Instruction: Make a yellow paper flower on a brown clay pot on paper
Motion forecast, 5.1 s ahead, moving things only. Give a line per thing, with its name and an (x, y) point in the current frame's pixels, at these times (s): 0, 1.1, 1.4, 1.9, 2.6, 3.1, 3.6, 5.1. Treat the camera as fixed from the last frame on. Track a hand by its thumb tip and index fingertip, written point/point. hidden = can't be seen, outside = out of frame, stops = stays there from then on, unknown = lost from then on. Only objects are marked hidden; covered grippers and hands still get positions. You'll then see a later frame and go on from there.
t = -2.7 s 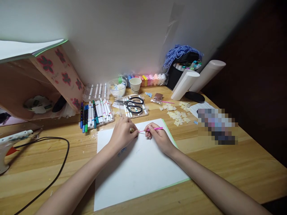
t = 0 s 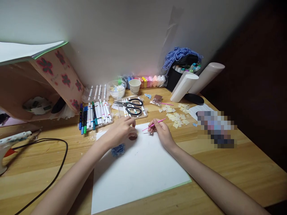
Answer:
pink craft stick tool: (154, 124) (149, 129) (148, 127) (146, 124) (145, 127) (161, 116) (166, 94) (151, 78)
left hand: (135, 133)/(135, 135) (134, 133)/(135, 134) (135, 132)/(135, 133) (133, 126)/(133, 128) (126, 120)/(126, 124) (125, 120)/(126, 124) (126, 121)/(126, 126) (126, 121)/(126, 127)
right hand: (154, 118)/(150, 126) (145, 128)/(142, 134) (144, 125)/(141, 131) (141, 123)/(140, 130) (141, 125)/(139, 131) (158, 112)/(151, 112) (159, 94)/(158, 94) (148, 82)/(145, 78)

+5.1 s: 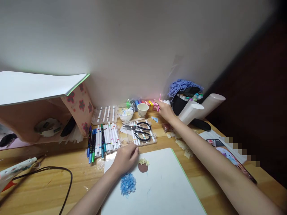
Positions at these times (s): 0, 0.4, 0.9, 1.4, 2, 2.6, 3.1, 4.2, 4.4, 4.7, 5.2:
pink craft stick tool: (159, 103) (172, 163) (164, 163) (189, 147) (196, 141) (169, 159) (167, 162) (167, 176) (168, 178) (165, 174) (162, 172)
small yellow paper piece: hidden hidden hidden hidden (187, 142) (154, 160) (147, 171) (148, 168) (150, 170) (149, 168) (149, 167)
left hand: (137, 149)/(137, 155) (140, 150)/(138, 155) (140, 151)/(139, 156) (140, 150)/(138, 155) (139, 148)/(139, 153) (154, 160)/(152, 163) (145, 167)/(145, 170) (147, 167)/(145, 169) (148, 168)/(147, 171) (146, 164)/(143, 168) (145, 162)/(143, 165)
right hand: (157, 107)/(153, 103) (172, 154)/(161, 161) (157, 161)/(157, 164) (181, 144)/(176, 143) (189, 143)/(189, 143) (157, 160)/(161, 158) (165, 154)/(155, 156) (163, 168)/(160, 181) (165, 170)/(161, 183) (160, 166)/(158, 177) (156, 165)/(156, 176)

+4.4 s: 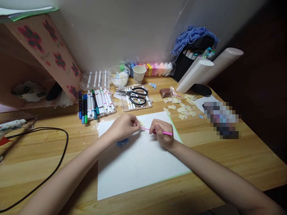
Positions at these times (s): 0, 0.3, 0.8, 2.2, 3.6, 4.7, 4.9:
pink craft stick tool: (158, 131) (156, 129) (153, 128) (147, 116) stops
left hand: (140, 127)/(139, 129) (138, 123)/(136, 127) (137, 122)/(135, 125) (129, 110)/(127, 116) stops
right hand: (156, 124)/(151, 136) (151, 122)/(149, 132) (148, 122)/(148, 131) (141, 115)/(144, 124) (140, 114)/(143, 123) stops

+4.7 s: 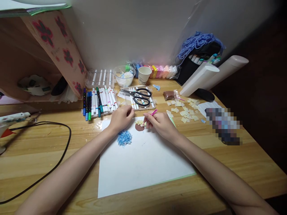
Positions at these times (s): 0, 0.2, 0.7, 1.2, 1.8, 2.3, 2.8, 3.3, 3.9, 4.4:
pink craft stick tool: (150, 116) (150, 117) (151, 117) (150, 117) (150, 117) (150, 117) (158, 112) (181, 116) (179, 117) (171, 122)
small yellow paper piece: hidden hidden hidden hidden hidden hidden hidden (171, 112) (166, 120) (159, 127)
left hand: (134, 110)/(130, 117) (134, 110)/(130, 117) (134, 110)/(130, 117) (134, 110)/(131, 117) (134, 110)/(131, 116) (134, 110)/(130, 117) (133, 110)/(130, 116) (133, 109)/(130, 116) (155, 121)/(153, 122) (162, 125)/(158, 130)
right hand: (144, 113)/(145, 125) (144, 113)/(145, 125) (145, 112)/(145, 123) (144, 114)/(144, 125) (143, 114)/(144, 126) (144, 113)/(144, 123) (154, 107)/(150, 117) (174, 118)/(173, 117) (170, 122)/(172, 119) (161, 128)/(165, 125)

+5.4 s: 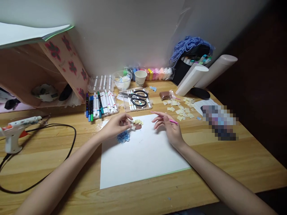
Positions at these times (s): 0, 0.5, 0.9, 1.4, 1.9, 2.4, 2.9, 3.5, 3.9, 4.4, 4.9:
pink craft stick tool: (167, 119) (150, 119) (147, 121) (147, 123) (133, 119) (139, 114) (137, 116) (137, 113) (177, 109) (175, 110) (157, 119)
small yellow paper piece: (133, 127) (133, 123) (135, 122) (135, 121) (134, 121) (134, 121) (134, 122) (134, 121) (135, 120) (135, 120) hidden
small yellow paper piece: hidden hidden hidden hidden hidden hidden hidden hidden hidden (166, 112) (144, 124)
left hand: (131, 125)/(131, 120) (131, 123)/(134, 119) (131, 122)/(134, 119) (131, 119)/(134, 119) (130, 118)/(131, 119) (129, 117)/(132, 119) (129, 117)/(131, 119) (129, 118)/(132, 118) (130, 118)/(133, 117) (131, 116)/(132, 115) (144, 123)/(143, 123)
right hand: (164, 116)/(155, 114) (146, 115)/(144, 122) (143, 118)/(141, 123) (142, 120)/(141, 125) (127, 120)/(134, 126) (134, 112)/(135, 121) (131, 114)/(135, 122) (131, 111)/(134, 120) (170, 106)/(165, 107) (168, 114)/(169, 115) (146, 124)/(151, 123)

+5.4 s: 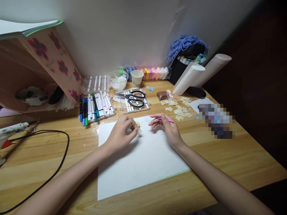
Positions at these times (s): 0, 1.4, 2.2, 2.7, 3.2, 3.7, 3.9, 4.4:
pink craft stick tool: (164, 119) (151, 129) (142, 118) (146, 119) (160, 115) (175, 109) (179, 107) (175, 109)
left hand: (137, 128)/(137, 130) (135, 123)/(134, 122) (125, 117)/(126, 119) stops
right hand: (161, 115)/(152, 118) (147, 127)/(143, 131) (136, 117)/(138, 123) (140, 117)/(139, 124) (155, 112)/(149, 116) (171, 110)/(168, 110) (172, 109)/(171, 108) (168, 109)/(169, 109)

